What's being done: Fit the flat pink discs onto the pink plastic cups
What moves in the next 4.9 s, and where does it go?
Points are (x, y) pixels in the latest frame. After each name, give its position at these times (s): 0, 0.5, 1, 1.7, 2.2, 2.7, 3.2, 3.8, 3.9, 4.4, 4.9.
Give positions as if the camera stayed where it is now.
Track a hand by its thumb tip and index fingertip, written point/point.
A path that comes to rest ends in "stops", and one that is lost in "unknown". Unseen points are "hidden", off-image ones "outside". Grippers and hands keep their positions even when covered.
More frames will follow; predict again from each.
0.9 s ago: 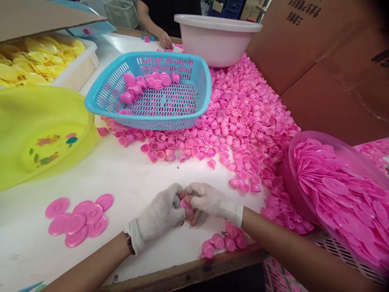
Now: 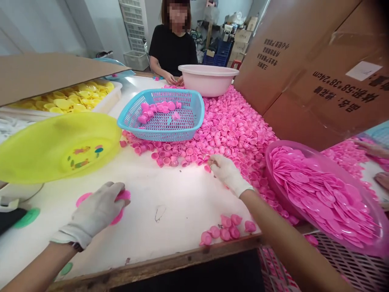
flat pink disc: (124, 197) (126, 197) (176, 194) (191, 199) (191, 201) (191, 201) (187, 98) hidden hidden hidden hidden
small pink cup: (208, 168) (193, 196) (189, 200) (195, 200) (193, 211) (196, 209) hidden hidden hidden hidden hidden
flat pink disc: (111, 205) (111, 205) (111, 205) (111, 205) (111, 205) (111, 205) (110, 205) (162, 201) (170, 196) (199, 185) (200, 190)
small pink cup: hidden hidden hidden hidden hidden hidden hidden (187, 185) (185, 194) (189, 205) (189, 195)
left hand: (126, 197)/(123, 201) (128, 198)/(127, 193) (176, 194)/(171, 194) (194, 195)/(189, 197) (194, 196)/(189, 196) (187, 201)/(190, 193) (105, 204)/(107, 209) (163, 196)/(162, 199) (171, 192)/(169, 195) (188, 205)/(192, 199) (190, 191)/(188, 198)
right hand: (210, 163)/(209, 165) (195, 194)/(189, 196) (192, 192)/(188, 190) (192, 196)/(190, 197) (191, 195)/(190, 196) (191, 197)/(191, 199) (192, 151)/(188, 144) (192, 187)/(192, 187) (196, 189)/(196, 191) (201, 181)/(201, 180) (201, 187)/(201, 185)

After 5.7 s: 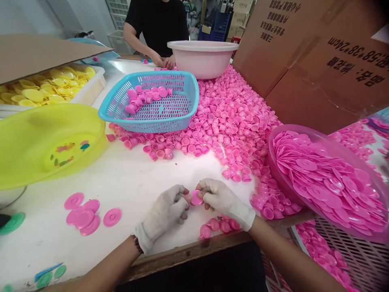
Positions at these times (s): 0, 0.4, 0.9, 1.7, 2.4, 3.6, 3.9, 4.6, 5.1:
flat pink disc: (112, 217) (112, 217) (112, 217) (115, 221) (197, 212) (192, 218) (191, 216) (167, 103) (167, 103)
small pink cup: (205, 232) (205, 232) (205, 232) (199, 228) (188, 221) hidden hidden hidden hidden
flat pink disc: (74, 200) (74, 200) (74, 200) (74, 200) (74, 200) (74, 200) (74, 200) (116, 181) (140, 171)
right hand: (199, 195)/(198, 195) (195, 201)/(194, 199) (193, 195)/(191, 196) (211, 225)/(204, 233) (201, 212)/(199, 217) (193, 213)/(190, 214) (200, 207)/(197, 206) (188, 220)/(183, 217) (228, 175)/(224, 167)

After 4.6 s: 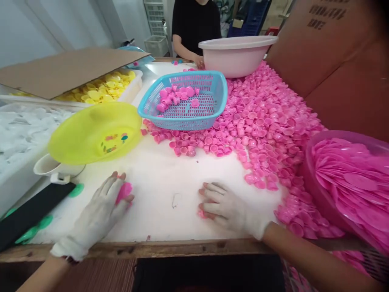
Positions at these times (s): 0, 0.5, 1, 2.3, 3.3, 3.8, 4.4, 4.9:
flat pink disc: (145, 169) (165, 162) stops
flat pink disc: (126, 190) hidden hidden hidden (168, 176) stops
small pink cup: hidden hidden (216, 187) (227, 188) (228, 191) stops
small pink cup: hidden hidden hidden (210, 175) (208, 172) (208, 182) (207, 195) (207, 195)
small pink cup: hidden hidden hidden hidden (218, 150) (221, 169) (198, 174) (209, 185)
small pink cup: hidden hidden hidden hidden hidden hidden (215, 151) (215, 165)
left hand: (130, 193)/(129, 177) (174, 187)/(174, 169) (183, 171)/(187, 167) (195, 169)/(197, 171) (203, 173)/(204, 175) (206, 170)/(210, 169) (196, 161)/(201, 163) (196, 164)/(199, 167)
right hand: (206, 214)/(201, 211) (250, 178)/(245, 169) (223, 177)/(215, 170) (233, 180)/(228, 182) (220, 154)/(220, 150) (229, 167)/(223, 163) (217, 153)/(212, 150) (221, 160)/(216, 160)

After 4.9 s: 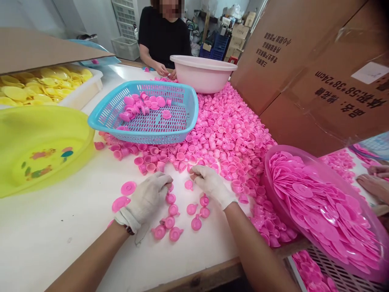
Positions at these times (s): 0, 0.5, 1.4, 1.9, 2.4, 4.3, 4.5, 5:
flat pink disc: (128, 188) hidden hidden (127, 189) (158, 189) (158, 168) hidden hidden
flat pink disc: (132, 204) (132, 204) (132, 204) (132, 204) (132, 204) (132, 204) (130, 204) (143, 193)
small pink cup: hidden (158, 170) (164, 197) (161, 199) (161, 199) hidden hidden hidden
small pink cup: hidden hidden hidden hidden hidden (175, 194) (175, 194) (152, 206)
left hand: (168, 186)/(172, 188) (159, 172)/(162, 171) (159, 191)/(160, 193) (122, 190)/(128, 190) (146, 193)/(152, 195) (123, 194)/(124, 197) (114, 204)/(117, 207) (135, 195)/(136, 196)
right hand: (196, 179)/(190, 178) (190, 178)/(185, 174) (180, 171)/(175, 165) (205, 189)/(200, 185) (168, 191)/(164, 198) (164, 172)/(156, 163) (180, 159)/(172, 151) (154, 188)/(151, 191)

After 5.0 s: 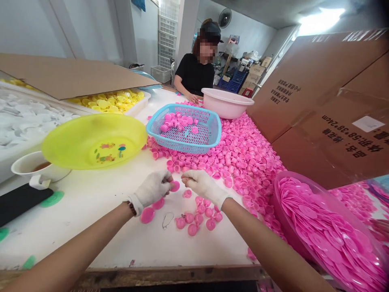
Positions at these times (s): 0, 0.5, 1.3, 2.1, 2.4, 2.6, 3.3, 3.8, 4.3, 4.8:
flat pink disc: (174, 186) (189, 194) (190, 192) (182, 132) (182, 132) (182, 132) (182, 132) (182, 132) hidden hidden
flat pink disc: (158, 203) hidden hidden (170, 197) (188, 191) (189, 194) (188, 189) (198, 136) hidden hidden
flat pink disc: hidden (152, 193) (152, 193) (152, 193) (152, 193) (152, 193) (152, 193) (153, 194) (182, 188) (191, 197)
small pink cup: hidden hidden hidden (190, 201) (189, 186) (189, 187) hidden hidden hidden hidden
small pink cup: hidden hidden hidden hidden hidden hidden hidden (209, 202) (193, 194) (193, 190)
left hand: (172, 185)/(173, 186) (188, 193)/(187, 190) (187, 195)/(189, 188) (169, 194)/(168, 196) (188, 187)/(185, 185) (188, 190)/(186, 188) (185, 195)/(187, 189) (155, 190)/(153, 190) (185, 188)/(181, 185) (191, 196)/(189, 193)
right hand: (186, 183)/(183, 185) (191, 193)/(188, 191) (190, 189)/(188, 190) (198, 196)/(193, 195) (187, 185)/(189, 188) (188, 188)/(189, 189) (188, 188)/(186, 187) (210, 172)/(206, 165) (193, 186)/(191, 189) (190, 192)/(192, 191)

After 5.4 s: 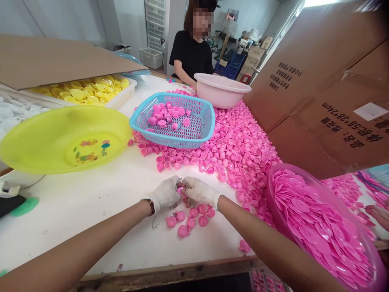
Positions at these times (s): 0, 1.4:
flat pink disc: (181, 191) (168, 129)
left hand: (182, 197)/(181, 190) (189, 186)/(184, 186)

